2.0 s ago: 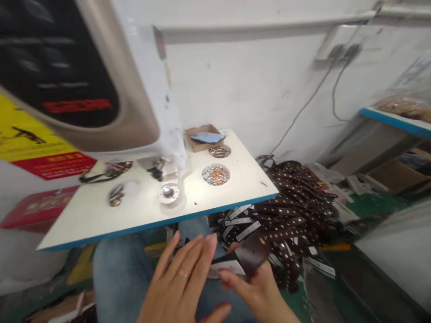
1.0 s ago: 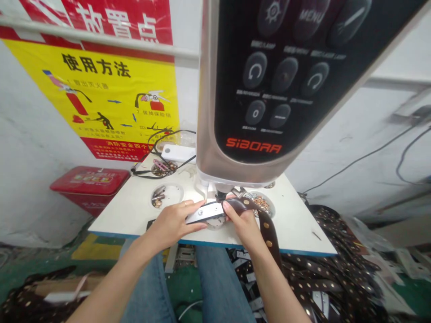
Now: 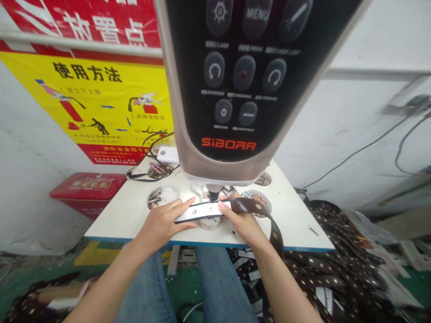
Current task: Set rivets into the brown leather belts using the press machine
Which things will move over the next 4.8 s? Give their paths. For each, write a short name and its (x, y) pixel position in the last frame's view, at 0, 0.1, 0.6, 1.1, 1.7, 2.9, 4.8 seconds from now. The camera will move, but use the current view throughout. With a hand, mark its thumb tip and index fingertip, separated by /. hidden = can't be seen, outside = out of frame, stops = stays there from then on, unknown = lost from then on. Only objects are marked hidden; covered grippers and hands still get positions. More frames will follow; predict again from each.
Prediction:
brown studded leather belt: (248, 206) (250, 208) (258, 219) (247, 207) (252, 209) (258, 208) hidden
left hand: (194, 223)/(195, 197) (194, 224)/(195, 198) (202, 238)/(201, 208) (199, 215)/(199, 198) (192, 211)/(195, 200) (206, 208)/(202, 198) unknown
right hand: (221, 203)/(222, 202) (221, 203)/(222, 202) (222, 213)/(226, 211) (222, 202)/(224, 201) (227, 206)/(230, 205) (240, 204)/(242, 204) (289, 273)/(286, 274)

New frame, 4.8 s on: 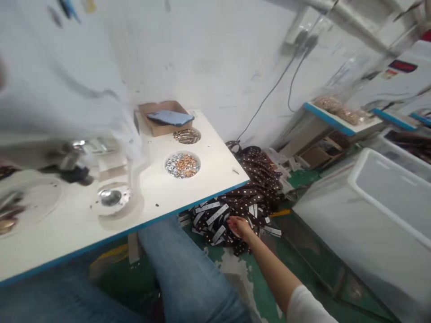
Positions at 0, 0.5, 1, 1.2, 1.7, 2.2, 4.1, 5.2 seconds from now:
brown studded leather belt: hidden hidden (232, 236) (193, 246) (160, 172) (157, 176) (161, 182) (150, 183)

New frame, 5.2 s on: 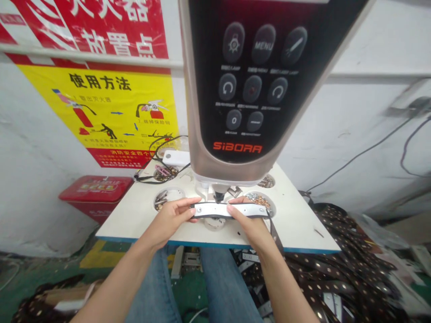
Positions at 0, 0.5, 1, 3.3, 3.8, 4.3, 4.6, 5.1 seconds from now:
brown studded leather belt: (249, 210) (256, 213) (261, 214) hidden hidden hidden hidden hidden
brown studded leather belt: hidden hidden hidden hidden hidden outside outside (261, 206)
left hand: (200, 210)/(203, 198) (203, 212)/(201, 202) (213, 206)/(214, 202) unknown
right hand: (230, 205)/(232, 204) (235, 208)/(237, 207) (241, 209)/(245, 208) (292, 284)/(290, 287) (292, 253)/(287, 254) outside outside/(265, 307) (232, 196)/(226, 197)

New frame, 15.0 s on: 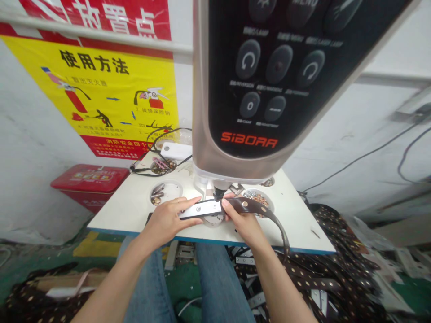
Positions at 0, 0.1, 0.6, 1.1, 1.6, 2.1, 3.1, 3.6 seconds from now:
left hand: (200, 218)/(200, 196) (203, 219)/(202, 197) (200, 217)/(200, 195) (200, 215)/(202, 194) (201, 215)/(201, 194) (199, 214)/(198, 192) (197, 205)/(201, 193) (197, 205)/(199, 194)
right hand: (224, 199)/(224, 200) (228, 198)/(227, 199) (228, 203)/(229, 201) (227, 202)/(229, 202) (230, 201)/(230, 200) (229, 203)/(230, 201) (233, 202)/(235, 203) (233, 203)/(234, 203)

